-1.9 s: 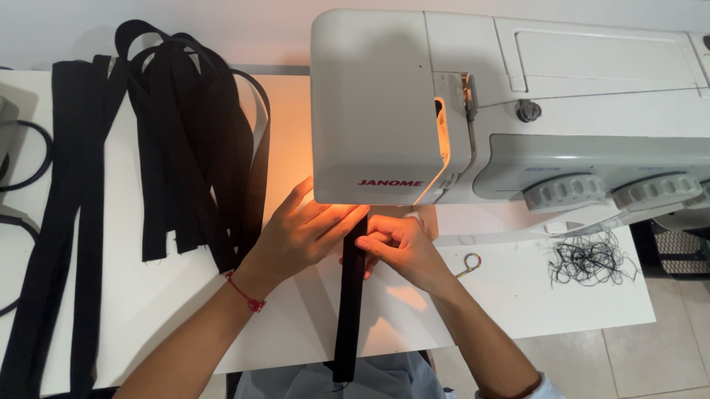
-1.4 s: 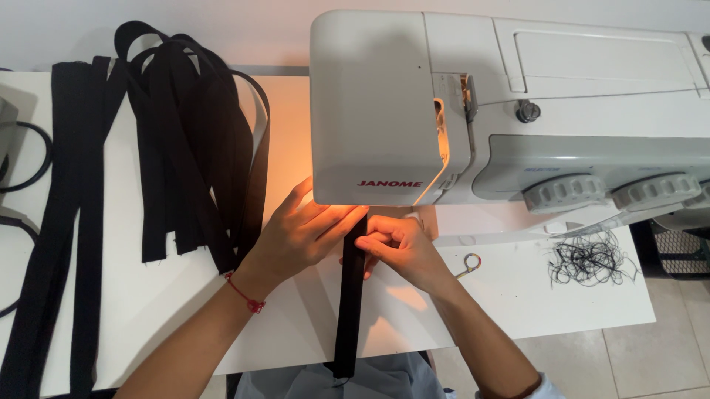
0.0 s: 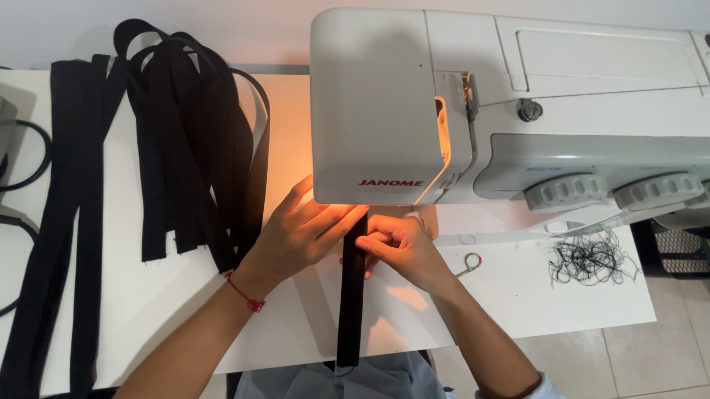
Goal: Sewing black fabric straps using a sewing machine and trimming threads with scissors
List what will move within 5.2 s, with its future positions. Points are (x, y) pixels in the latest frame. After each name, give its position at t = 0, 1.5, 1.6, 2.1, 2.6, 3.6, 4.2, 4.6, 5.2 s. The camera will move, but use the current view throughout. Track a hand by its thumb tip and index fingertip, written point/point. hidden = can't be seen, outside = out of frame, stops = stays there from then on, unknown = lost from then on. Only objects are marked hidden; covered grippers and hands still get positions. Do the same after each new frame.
black fabric strap: (352, 286) (353, 279) (353, 278) (353, 275) (353, 273) (353, 265) (352, 262) (353, 259) (354, 255)

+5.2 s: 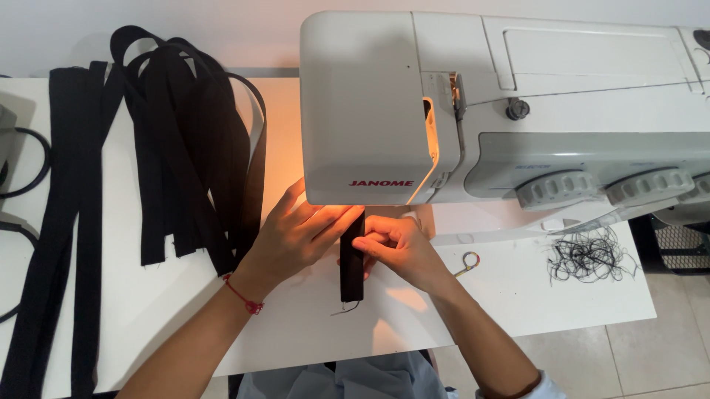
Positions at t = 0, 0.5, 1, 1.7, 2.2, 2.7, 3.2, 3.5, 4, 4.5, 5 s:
black fabric strap: (352, 256) (351, 252) (350, 247) (350, 242) (349, 238) (351, 234) (351, 231) (353, 228) (356, 224) (356, 219) (358, 213)
right hand: (351, 241)/(357, 254) (350, 242)/(362, 256) (351, 242)/(356, 253) (350, 242)/(358, 255) (347, 243)/(358, 257) (352, 242)/(356, 256) (351, 243)/(351, 254) (352, 242)/(352, 253) (354, 241)/(350, 249) (349, 248)/(346, 255) (350, 236)/(343, 258)

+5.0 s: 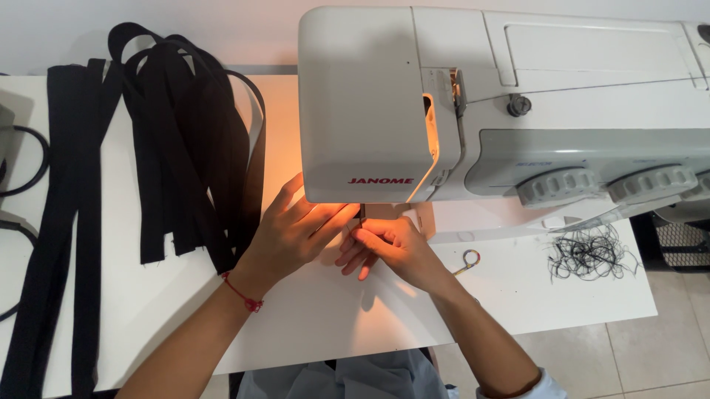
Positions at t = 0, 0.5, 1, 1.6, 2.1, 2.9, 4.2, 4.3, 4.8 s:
black fabric strap: (361, 211) (360, 206) hidden hidden hidden hidden (278, 184) (276, 230) (299, 270)
small metal scissors: (465, 264) (465, 264) (465, 264) (465, 264) (465, 264) (465, 264) (477, 270) (473, 273) (473, 278)
left hand: (333, 208)/(348, 209) (335, 207)/(343, 209) (347, 207)/(346, 204) (346, 201)/(339, 196) (344, 205)/(338, 191) (372, 147)/(376, 124) outside outside outside/(339, 397)

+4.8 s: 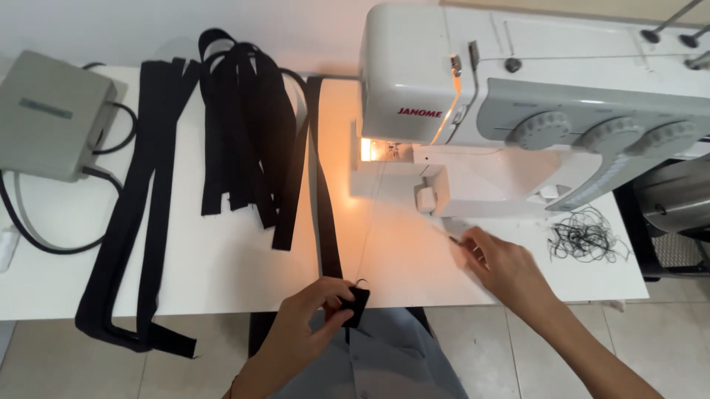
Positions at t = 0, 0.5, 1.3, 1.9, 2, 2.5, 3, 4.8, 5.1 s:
black fabric strap: (324, 211) (328, 214) (327, 217) (335, 229) (335, 229) (335, 229) (335, 229) (328, 338) (395, 351)
small metal scissors: (459, 244) (408, 304) (394, 302) (453, 298) (464, 318) (485, 366) (459, 344) hidden hidden
left hand: (348, 312)/(349, 297) (362, 308)/(379, 284) (359, 318)/(375, 280) (397, 298)/(417, 267) (430, 284)/(452, 265) (533, 251)/(560, 241) (462, 248)/(471, 244) (371, 243)/(380, 246) (413, 330)/(406, 314)
right hand: (469, 254)/(470, 247) (405, 334)/(413, 318) (381, 326)/(401, 308) (433, 310)/(441, 310) (442, 321)/(449, 320) (474, 369)/(474, 365) (442, 351)/(438, 342) (460, 344)/(449, 320) (435, 329)/(425, 294)

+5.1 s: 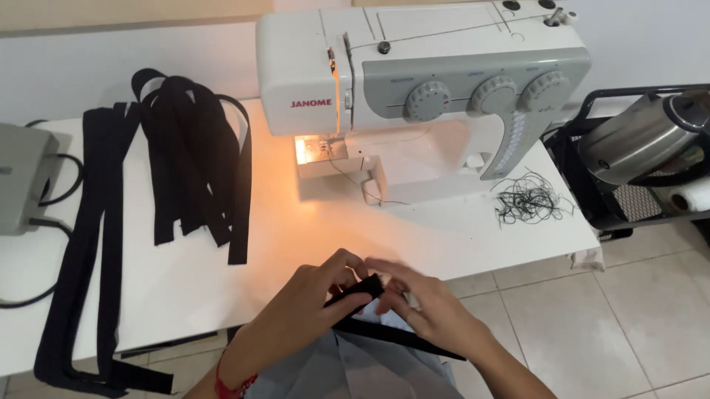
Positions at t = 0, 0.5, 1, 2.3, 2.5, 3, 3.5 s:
black fabric strap: (366, 327) (376, 318) (363, 322) (382, 318) (379, 316) (355, 319) (343, 323)
small metal scissors: hidden (427, 268) (408, 313) (566, 193) (570, 199) (408, 240) hidden
left hand: (368, 296)/(362, 283) (377, 311)/(388, 298) (380, 314)/(401, 280) (380, 317)/(402, 289) (377, 316)/(396, 296) (375, 289)/(383, 281) (372, 267)/(373, 259)
right hand: (391, 294)/(377, 262) (407, 259)/(404, 252) (394, 354)/(415, 332) (546, 193)/(546, 187) (549, 203)/(571, 165) (422, 259)/(404, 231) (438, 246)/(401, 224)

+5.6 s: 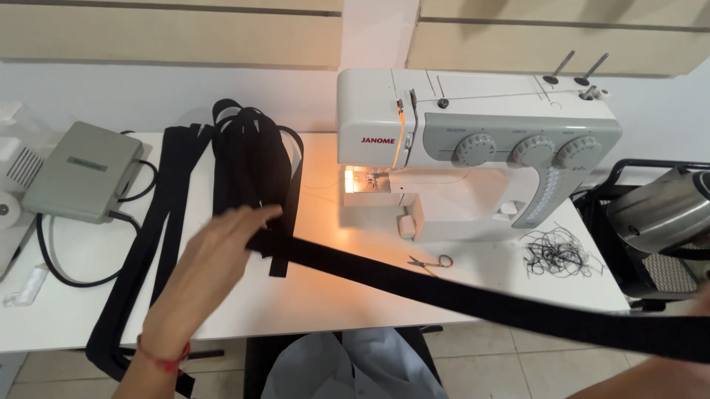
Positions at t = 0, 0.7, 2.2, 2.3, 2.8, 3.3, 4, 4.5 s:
black fabric strap: (477, 301) (364, 286) (361, 251) (362, 252) (365, 259) (380, 302) (379, 314) (367, 283)
left hand: (235, 255)/(282, 217) (349, 207)/(367, 198) (342, 193)/(364, 202) (343, 194)/(364, 203) (345, 193)/(368, 197) (362, 206)/(373, 202) (357, 214)/(368, 206) (353, 218)/(364, 208)
right hand: outside (359, 211)/(361, 230) (419, 202)/(413, 208) (411, 191)/(404, 198) (399, 182)/(393, 192) (378, 235)/(376, 230) (385, 223)/(380, 220) (361, 218)/(353, 230)

